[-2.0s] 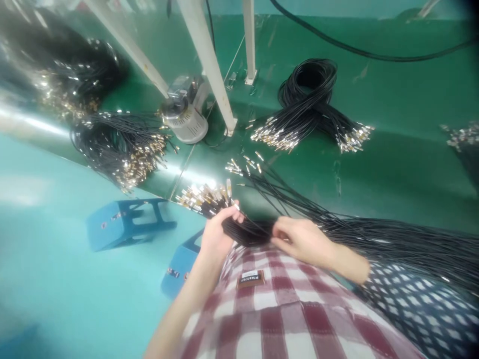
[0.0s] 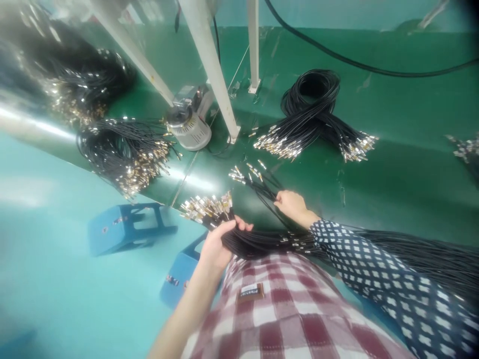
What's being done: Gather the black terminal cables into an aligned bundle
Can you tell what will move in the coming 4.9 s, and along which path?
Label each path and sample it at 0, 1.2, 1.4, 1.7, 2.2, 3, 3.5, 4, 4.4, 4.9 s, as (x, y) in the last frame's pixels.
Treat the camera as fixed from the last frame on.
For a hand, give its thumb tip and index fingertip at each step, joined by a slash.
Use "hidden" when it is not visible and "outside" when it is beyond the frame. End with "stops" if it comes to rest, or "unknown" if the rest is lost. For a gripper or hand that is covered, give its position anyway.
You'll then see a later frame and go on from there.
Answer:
black terminal cable: (280, 203) (268, 242) (266, 242) (279, 245) (256, 233) hidden hidden hidden hidden hidden
black terminal cable: hidden hidden hidden hidden hidden (290, 225) (271, 243) (271, 248) (261, 234) (251, 228)
left hand: (236, 222)/(239, 224) (243, 225)/(243, 220) (244, 225)/(245, 219) (242, 222)/(243, 217) (240, 223)/(244, 216) (238, 221)/(241, 216) (242, 229)/(243, 228) (240, 228)/(242, 228) (240, 222)/(243, 222) (240, 217)/(241, 215)
right hand: (276, 202)/(278, 202) (251, 230)/(256, 231) (258, 239)/(261, 240) (294, 257)/(294, 252) (246, 229)/(250, 243) (292, 229)/(289, 238) (254, 228)/(256, 234) (271, 249)/(274, 250) (258, 227)/(261, 239) (247, 219)/(254, 227)

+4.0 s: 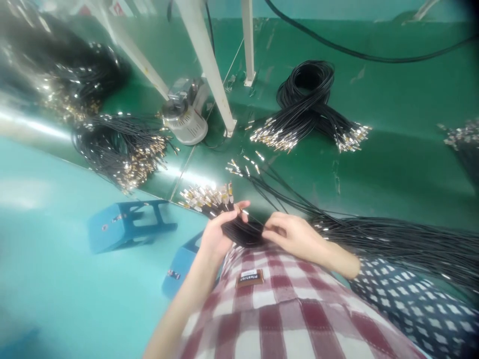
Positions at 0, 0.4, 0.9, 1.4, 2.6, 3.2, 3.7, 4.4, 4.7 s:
bundle of black terminal cables: (239, 230) (239, 226) (237, 221) (240, 220) (242, 229) (240, 227) (239, 224) (242, 230) (241, 232)
black terminal cable: (266, 231) (257, 219) (247, 215) hidden hidden hidden hidden hidden hidden
black terminal cable: hidden hidden hidden (275, 175) (282, 231) hidden hidden hidden hidden
black terminal cable: hidden hidden hidden hidden hidden hidden (284, 192) (277, 229) (266, 225)
left hand: (237, 213)/(239, 213) (237, 209)/(240, 208) (237, 203)/(238, 202) (238, 202)/(237, 203) (240, 209)/(241, 203) (238, 209)/(240, 205) (236, 206)/(238, 202) (241, 211)/(242, 208) (241, 213)/(238, 220)
right hand: (267, 233)/(270, 235) (254, 212)/(257, 224) (244, 206)/(251, 214) (272, 175)/(275, 177) (284, 239)/(287, 239) (254, 198)/(259, 209) (278, 187)/(282, 190) (275, 228)/(280, 231) (247, 211)/(252, 217)

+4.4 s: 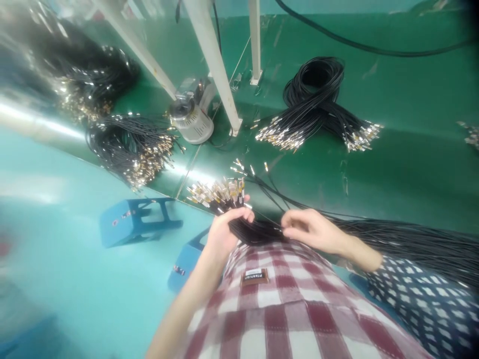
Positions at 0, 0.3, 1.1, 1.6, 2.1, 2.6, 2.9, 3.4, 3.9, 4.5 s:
bundle of black terminal cables: (245, 228) (245, 230) (243, 228) (244, 225) (246, 228) (241, 242) (242, 252) (234, 246) (235, 244) (235, 242)
black terminal cable: (281, 228) (270, 224) (264, 223) hidden hidden hidden hidden hidden hidden hidden
black terminal cable: hidden hidden hidden (274, 187) (262, 200) (246, 222) hidden hidden hidden hidden
small bunch of black terminal cables: hidden hidden hidden hidden hidden hidden (268, 186) (277, 201) (261, 206) (262, 210)
left hand: (245, 210)/(246, 206) (245, 212)/(242, 219) (242, 210)/(243, 207) (244, 210)/(248, 204) (246, 212)/(248, 202) (239, 231)/(239, 233) (227, 248)/(227, 249) (231, 228)/(235, 203) (233, 224)/(236, 205) (230, 221)/(231, 219)
right hand: (279, 227)/(284, 231) (251, 210)/(256, 216) (263, 215)/(265, 226) (274, 185)/(273, 187) (258, 202)/(258, 204) (241, 215)/(251, 219) (260, 182)/(259, 190) (264, 201)/(269, 209) (244, 216)/(247, 220) (257, 219)/(256, 221)

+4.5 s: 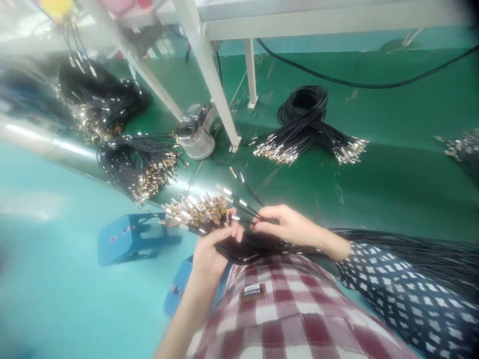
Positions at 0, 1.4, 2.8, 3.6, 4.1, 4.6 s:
bundle of black terminal cables: (235, 248) (235, 244) (228, 230) (228, 222) stops
small bunch of black terminal cables: (260, 218) (276, 212) hidden hidden hidden hidden
black terminal cable: hidden (262, 205) (255, 196) (251, 211) (256, 218) (254, 210)
left hand: (230, 228)/(231, 227) (232, 228)/(235, 216) (222, 217)/(222, 211) (227, 207)/(231, 203) (225, 211)/(228, 206) (227, 212)/(232, 207)
right hand: (256, 226)/(255, 230) (258, 226)/(258, 226) (251, 194)/(256, 197) (237, 205)/(239, 213) (247, 214)/(249, 221) (244, 202)/(246, 214)

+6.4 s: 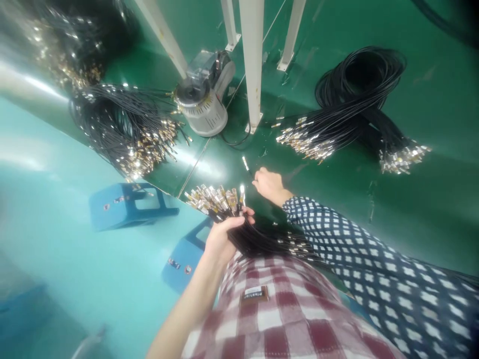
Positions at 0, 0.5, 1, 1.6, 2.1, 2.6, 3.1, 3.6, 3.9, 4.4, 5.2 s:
bundle of black terminal cables: (245, 237) (252, 253) (257, 274) (258, 283) (260, 287) (262, 291) (261, 290) (263, 287) (263, 286) (264, 284) (261, 281)
black terminal cable: (263, 187) (292, 233) (290, 263) (293, 266) (298, 279) (299, 283) (303, 284) (304, 286) (304, 284) (303, 283) (310, 269)
left hand: (244, 221)/(245, 213) (255, 234)/(256, 220) (261, 261)/(259, 243) (259, 274)/(260, 242) (265, 282)/(263, 262) (271, 291)/(267, 272) (272, 279)/(266, 263) (281, 271)/(270, 261) (281, 270)/(270, 261) (281, 268)/(270, 257) (276, 264)/(272, 255)
right hand: (254, 182)/(258, 181) (300, 243)/(290, 243) (273, 257)/(277, 255) (280, 266)/(280, 269) (281, 281)/(286, 288) (284, 284)/(288, 289) (293, 286)/(293, 290) (290, 285)/(294, 295) (295, 283)/(293, 285) (295, 281)/(295, 287) (295, 264)/(295, 268)

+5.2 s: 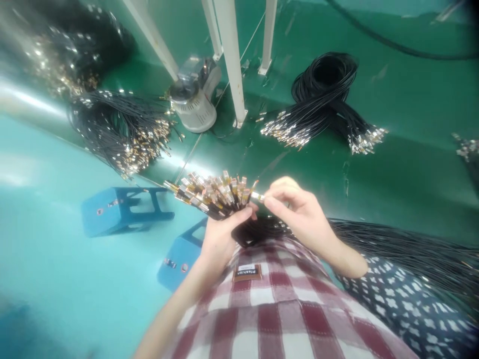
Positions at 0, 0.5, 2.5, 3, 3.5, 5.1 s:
black terminal cable: (275, 203) (255, 185) hidden hidden hidden hidden
left hand: (252, 210)/(250, 205) (256, 203)/(251, 191) unknown
right hand: (263, 198)/(265, 206) (257, 181)/(258, 172) unknown

